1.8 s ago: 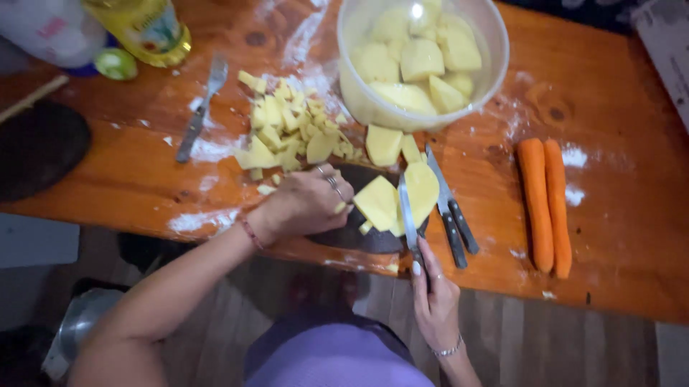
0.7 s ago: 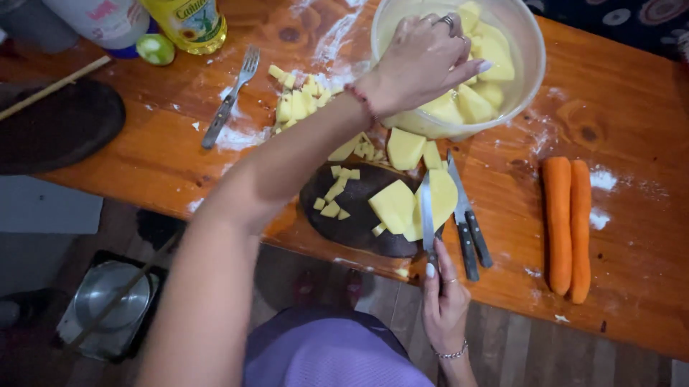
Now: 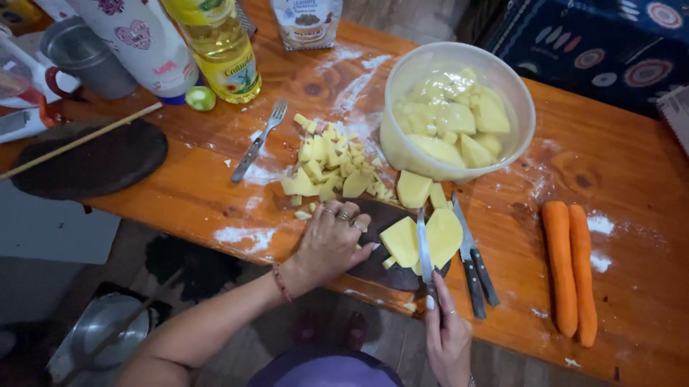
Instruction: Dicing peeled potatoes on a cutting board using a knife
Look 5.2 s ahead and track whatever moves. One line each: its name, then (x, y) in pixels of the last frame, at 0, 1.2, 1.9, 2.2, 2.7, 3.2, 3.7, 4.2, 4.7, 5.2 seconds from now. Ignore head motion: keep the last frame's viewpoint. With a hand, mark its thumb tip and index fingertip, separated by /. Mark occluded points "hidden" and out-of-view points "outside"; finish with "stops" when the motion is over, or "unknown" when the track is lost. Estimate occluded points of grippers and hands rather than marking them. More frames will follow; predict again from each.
knife with dark handle: (425, 261) (426, 267) (427, 266) (430, 268) (431, 268) (434, 265) (401, 268) (392, 259) (387, 256) (379, 246)
squarish potato slice: (402, 241) (402, 241) (402, 241) (402, 241) (402, 241) (401, 247) (364, 240) (362, 243) stops
handful of diced potato: (347, 218) (465, 127) hidden hidden hidden hidden hidden hidden hidden hidden
small potato cube: (389, 262) (389, 262) (389, 262) (388, 265) (438, 154) hidden hidden hidden hidden hidden
left hand: (373, 248)/(363, 222) (476, 132)/(453, 128) (454, 165)/(456, 142) (397, 278)/(391, 257) (452, 162)/(428, 161) (405, 268)/(411, 241) (366, 240)/(353, 212) (360, 269)/(356, 233) (357, 264)/(354, 241) (357, 265)/(355, 244)
right hand: (432, 306)/(437, 275) (430, 310)/(436, 283) (432, 309)/(439, 281) (434, 311)/(439, 282) (437, 314)/(441, 286) (438, 309)/(445, 280) (412, 311)/(413, 282) (411, 310)/(407, 280) (408, 303)/(400, 275) (406, 290)/(393, 264)

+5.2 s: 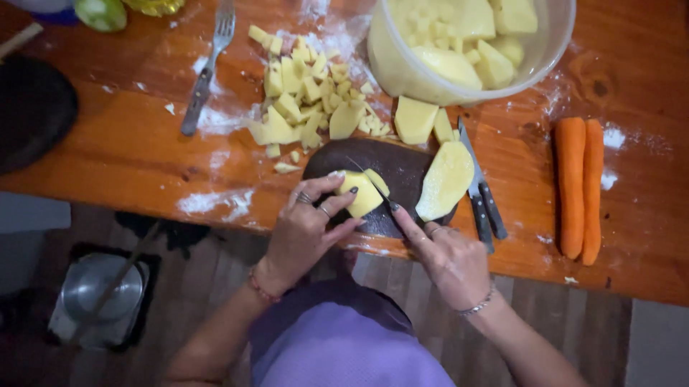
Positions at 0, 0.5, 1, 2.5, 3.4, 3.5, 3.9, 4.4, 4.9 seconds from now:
knife with dark handle: (380, 192) (419, 179) (385, 208) (383, 206) (374, 208) (373, 208) (367, 196) (357, 216) (364, 210)
thin potato sliver: (377, 181) (396, 155) stops
left hand: (359, 219)/(354, 195) (362, 221)/(357, 188) (361, 218)/(358, 198) (357, 216)/(353, 202) (355, 218)/(350, 210) (354, 219)/(351, 209) (354, 218)/(349, 210) (344, 224)/(348, 217) (343, 219)/(347, 211)
right hand: (414, 238)/(398, 212) (444, 225)/(434, 193) (417, 256)/(404, 230) (412, 255)/(401, 229) (410, 254)/(393, 229) (404, 257)/(390, 228) (398, 240)/(383, 214) (400, 263)/(378, 239) (397, 261)/(383, 234)

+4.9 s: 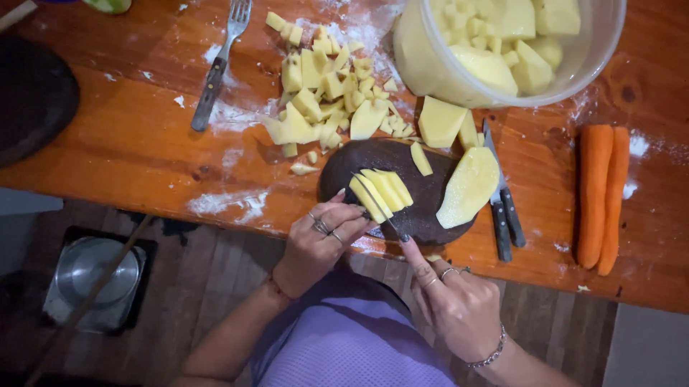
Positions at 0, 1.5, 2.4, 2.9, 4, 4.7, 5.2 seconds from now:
knife with dark handle: (386, 217) (432, 215) (416, 215) (406, 202) (396, 214) (389, 212) (368, 214)
squarish potato slice: (380, 193) (399, 202) (395, 201) stops
left hand: (367, 228)/(372, 220) (386, 220)/(419, 185) (394, 219)/(393, 189) (388, 218)/(394, 194) (378, 223)/(372, 212) (364, 221)/(362, 215) (358, 223)/(359, 222)
right hand: (419, 271)/(406, 244) (448, 271)/(450, 238) (431, 273)/(430, 244) (421, 252)/(414, 221) (414, 274)/(413, 242) (408, 268)/(406, 240) (392, 266)/(381, 239)

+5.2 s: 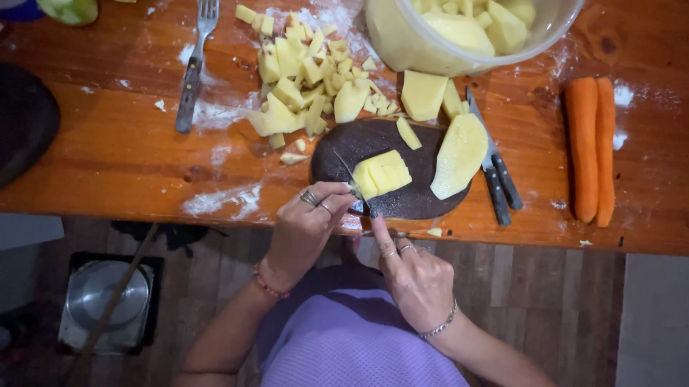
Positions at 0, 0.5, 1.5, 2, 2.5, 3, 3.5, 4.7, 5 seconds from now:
knife with dark handle: (361, 193) (353, 190) (448, 176) (466, 182) (496, 189) (490, 199) (442, 191) (406, 179) (418, 189)
squarish potato slice: (381, 174) (381, 174) (393, 175) (438, 108) hidden hidden hidden hidden hidden
long oval potato slice: (460, 156) (460, 156) (460, 156) (460, 156) (460, 156) (473, 155) (396, 175) (381, 172) (384, 173)
small potato end scrap: (354, 191) (331, 154) hidden hidden hidden hidden hidden hidden hidden
left hand: (350, 201)/(351, 201) (329, 166)/(327, 172) (405, 198)/(411, 155) (474, 123)/(445, 89) (519, 82)/(483, 63) (479, 170)/(490, 105) (406, 193)/(416, 186) (412, 205)/(401, 193) (413, 206)/(402, 191)
right hand: (391, 243)/(376, 216) (375, 245)/(364, 211) (457, 228)/(461, 195) (470, 230)/(480, 200) (496, 235)/(506, 206) (493, 232)/(500, 202) (460, 239)/(459, 209) (460, 220)/(426, 192) (457, 226)/(441, 207)

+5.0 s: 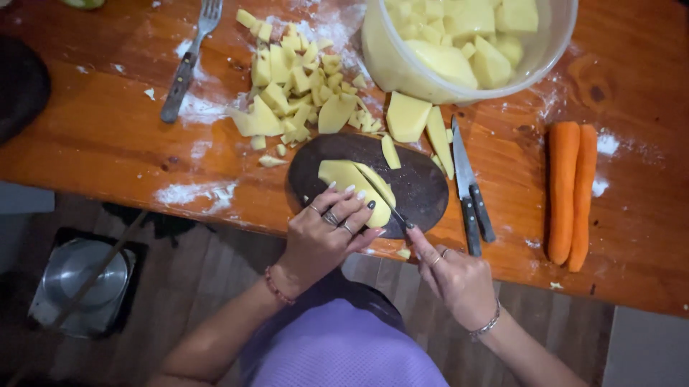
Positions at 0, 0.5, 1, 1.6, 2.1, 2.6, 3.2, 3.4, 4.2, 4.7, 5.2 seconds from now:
knife with dark handle: (393, 210) (377, 189) (372, 194) (374, 199) (374, 199) (375, 202) (359, 192) (359, 192) (371, 208) (384, 217) (432, 228)
long oval potato slice: (358, 189) (356, 190) (357, 187) (357, 190) (358, 187) (359, 187) (353, 184) (353, 184) (355, 187) (358, 187) (370, 198)
left hand: (380, 225)/(371, 209) (378, 230)/(371, 212) (377, 230)/(366, 218) (380, 227)/(369, 215) (381, 228)/(371, 212) (375, 230)/(365, 218) (368, 228)/(360, 224) (369, 222)/(361, 222) (365, 222)/(364, 219) (363, 223)/(365, 216) (369, 223)/(384, 176)
right hand: (427, 252)/(412, 230) (413, 236)/(394, 207) (404, 249)/(386, 209) (422, 247)/(391, 212) (407, 247)/(388, 217) (411, 243)/(396, 221) (412, 241)/(376, 204) (398, 243)/(371, 207) (419, 261)/(393, 232) (433, 266)/(408, 240) (464, 280)/(454, 256)

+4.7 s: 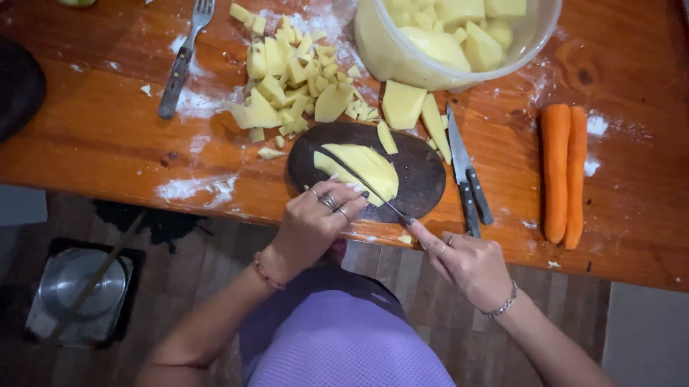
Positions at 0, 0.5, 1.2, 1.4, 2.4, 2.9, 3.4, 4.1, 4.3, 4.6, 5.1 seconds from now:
knife with dark handle: (384, 202) (432, 211) (421, 197) (422, 198) (451, 195) (427, 178) (423, 179) (449, 200) (436, 210) (469, 192) (462, 189)
long oval potato slice: (358, 172) (371, 183) (384, 188) (385, 187) (376, 193) stops
thin potato sliver: (386, 137) (386, 137) (386, 137) (386, 137) (397, 140) (401, 142) (400, 143) (409, 145) hidden hidden hidden
left hand: (365, 208)/(366, 200) (370, 208)/(383, 160) (393, 214)/(385, 165) (394, 213)/(385, 165) (399, 154)/(391, 138) (396, 154)/(382, 153) (389, 153)/(377, 154) (407, 145)/(412, 136) (399, 134)/(411, 137) (372, 143)/(387, 139) (366, 141)/(371, 146)
right hand: (435, 247)/(409, 223) (466, 259)/(455, 236) (437, 250)/(435, 221) (439, 254)/(435, 225) (464, 243)/(463, 211) (447, 229)/(432, 200) (449, 229)/(433, 199) (466, 248)/(467, 218) (459, 258)/(455, 228) (480, 237)/(484, 205) (472, 236)/(475, 205)

